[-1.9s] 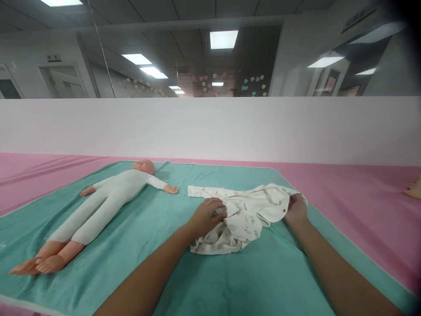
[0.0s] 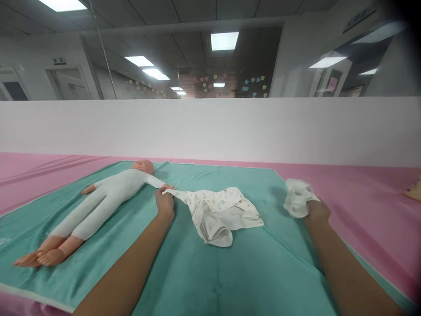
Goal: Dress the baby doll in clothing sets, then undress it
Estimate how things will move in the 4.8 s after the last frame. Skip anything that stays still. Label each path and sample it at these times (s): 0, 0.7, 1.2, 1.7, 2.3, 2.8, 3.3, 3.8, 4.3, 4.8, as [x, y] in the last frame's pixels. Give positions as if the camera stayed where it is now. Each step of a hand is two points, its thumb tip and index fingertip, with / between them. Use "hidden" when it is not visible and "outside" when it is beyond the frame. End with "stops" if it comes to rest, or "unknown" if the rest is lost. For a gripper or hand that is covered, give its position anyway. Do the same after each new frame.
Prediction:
white patterned baby shirt: [217, 212] [215, 216] [227, 209] [212, 215] [243, 248] [211, 266] [205, 218] [217, 213] [210, 207] [211, 207]
white patterned baby pants: [298, 197] [283, 203] stops
left hand: [171, 193]/[168, 187] [202, 206]/[201, 206] [189, 187]/[189, 183] [198, 190]/[199, 189] [207, 190]/[202, 194] [159, 231]/[160, 226] [180, 191]/[181, 190] [212, 204]/[214, 198] [202, 197]/[202, 185] [202, 196]/[202, 188]
right hand: [307, 193]/[302, 191] [224, 210]/[224, 208] [281, 187]/[281, 185] [231, 206]/[228, 202] [268, 180]/[272, 182] [271, 230]/[261, 223] [230, 191]/[230, 192] [237, 193]/[235, 186] [249, 195]/[249, 192] [256, 189]/[250, 182]

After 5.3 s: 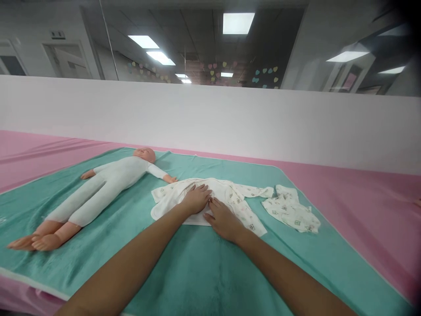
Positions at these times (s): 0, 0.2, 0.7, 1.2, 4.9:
white patterned baby shirt: [220, 195] [208, 205] [207, 199] [208, 204] [209, 203]
left hand: [210, 196]/[212, 191] [207, 192]/[209, 189] [202, 189]/[202, 177] [202, 190]/[204, 185] unknown
right hand: [207, 211]/[207, 200] [209, 196]/[214, 188] [215, 185]/[224, 174] [222, 188]/[224, 185] unknown

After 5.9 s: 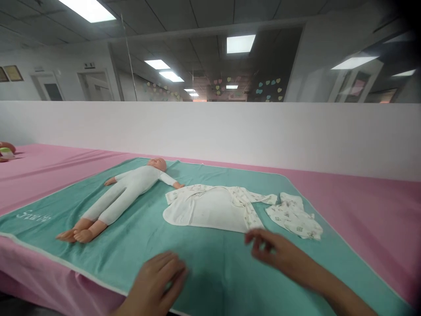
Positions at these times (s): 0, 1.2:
left hand: [194, 264]/[199, 268] [230, 221]/[225, 229]
right hand: [255, 251]/[247, 239] [282, 196]/[283, 196]

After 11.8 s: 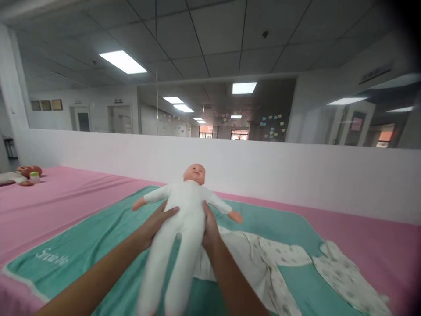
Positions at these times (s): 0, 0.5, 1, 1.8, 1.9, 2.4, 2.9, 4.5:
baby doll with white cloth body: [184, 213] [255, 261] [272, 255] [254, 253] [246, 255] [235, 253] [235, 251] [237, 257]
white patterned baby shirt: [243, 259] [243, 259] [234, 256] [229, 261] [226, 265] [224, 261] [236, 264] [231, 257]
left hand: [180, 208]/[184, 202] [252, 256]/[245, 247] [212, 238]/[212, 231] [218, 228]/[218, 230] [222, 227]/[222, 229] [224, 227]/[228, 225] [225, 238]/[228, 237] [210, 228]/[211, 230]
right hand: [204, 203]/[193, 203] [269, 245]/[260, 245] [285, 245]/[276, 243] [272, 245]/[264, 241] [264, 246]/[259, 241] [249, 242]/[243, 240] [251, 239]/[242, 237] [248, 243]/[245, 244]

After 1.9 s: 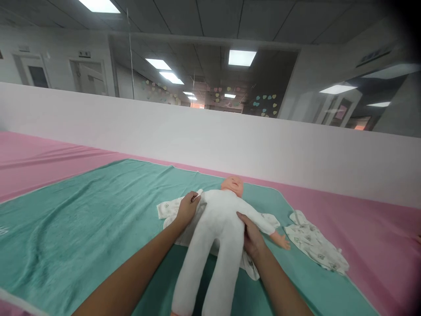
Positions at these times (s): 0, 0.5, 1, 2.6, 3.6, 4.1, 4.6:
baby doll with white cloth body: [220, 221] [209, 220] [210, 219] [210, 224] [210, 221] [209, 220] [196, 216]
white patterned baby shirt: [189, 228] [179, 222] [192, 225] [198, 222] [207, 223] [214, 199] [198, 208]
left hand: [199, 197]/[199, 199] [199, 195]/[204, 194] [198, 205]/[202, 205] [186, 198]/[187, 200] [208, 193]/[204, 194] [228, 201]/[229, 196] [234, 214]/[236, 214]
right hand: [238, 213]/[234, 209] [224, 210]/[219, 208] [226, 208]/[219, 206] [223, 211]/[220, 212] unknown

